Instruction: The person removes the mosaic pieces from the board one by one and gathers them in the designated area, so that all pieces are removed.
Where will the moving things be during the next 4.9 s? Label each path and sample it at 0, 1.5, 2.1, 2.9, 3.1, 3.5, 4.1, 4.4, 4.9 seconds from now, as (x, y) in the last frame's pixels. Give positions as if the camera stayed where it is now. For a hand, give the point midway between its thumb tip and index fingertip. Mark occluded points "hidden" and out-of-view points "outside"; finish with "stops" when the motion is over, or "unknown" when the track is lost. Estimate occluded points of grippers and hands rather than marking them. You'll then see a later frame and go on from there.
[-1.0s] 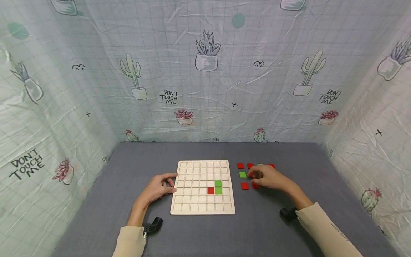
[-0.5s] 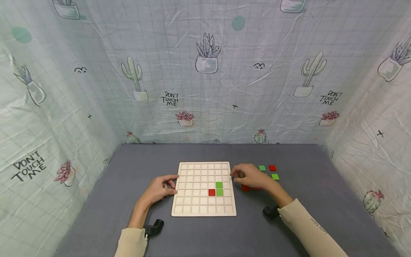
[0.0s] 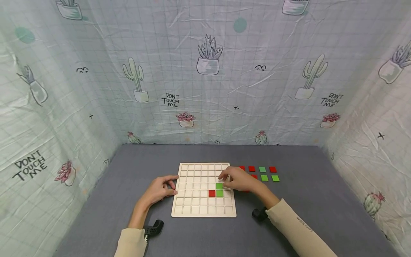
green square mosaic tile: (220, 186) (219, 186) (219, 186) (219, 185) (220, 185) (230, 183) (248, 183) (257, 181) (267, 183)
right hand: (220, 183) (218, 186) (218, 186) (218, 183) (219, 182) (228, 181) (247, 181) (256, 179) (266, 181)

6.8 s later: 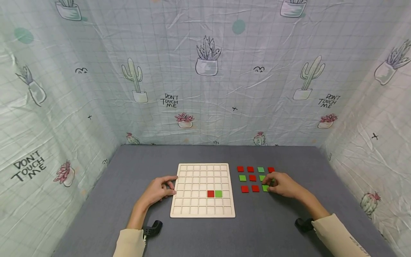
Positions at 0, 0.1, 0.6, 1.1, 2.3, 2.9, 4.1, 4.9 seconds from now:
red square mosaic tile: (211, 193) (211, 193) (211, 193) (211, 193) (210, 193) (210, 194) (211, 193) (219, 188)
right hand: (264, 188) (264, 187) (254, 185) (235, 186) (209, 194) (208, 195) (210, 192) (218, 185)

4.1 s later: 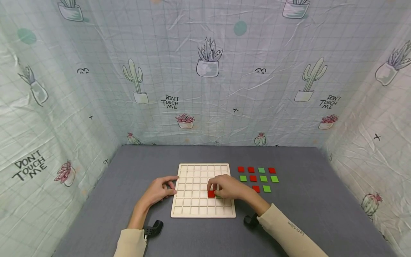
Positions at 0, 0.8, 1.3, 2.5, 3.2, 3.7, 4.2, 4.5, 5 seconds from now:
red square mosaic tile: (211, 194) (219, 189) (238, 187) (273, 185) (279, 189) stops
right hand: (210, 193) (219, 187) (237, 185) (272, 183) (278, 188) stops

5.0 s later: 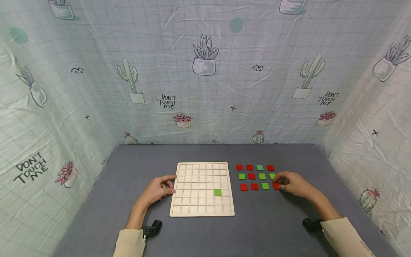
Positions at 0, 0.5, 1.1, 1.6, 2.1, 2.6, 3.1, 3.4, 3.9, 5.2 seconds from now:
right hand: (275, 186) (275, 186) (276, 187) (274, 184) (254, 176) (228, 181) (218, 188) (216, 190) stops

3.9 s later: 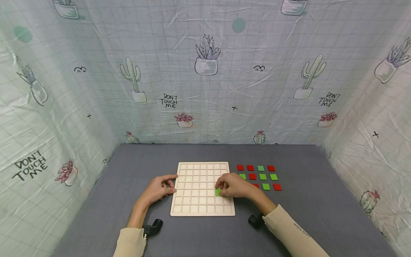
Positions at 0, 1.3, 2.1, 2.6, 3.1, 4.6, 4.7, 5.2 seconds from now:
green square mosaic tile: (218, 192) (218, 193) (225, 189) (242, 193) (246, 198) stops
right hand: (217, 193) (217, 191) (224, 187) (240, 191) (245, 196) stops

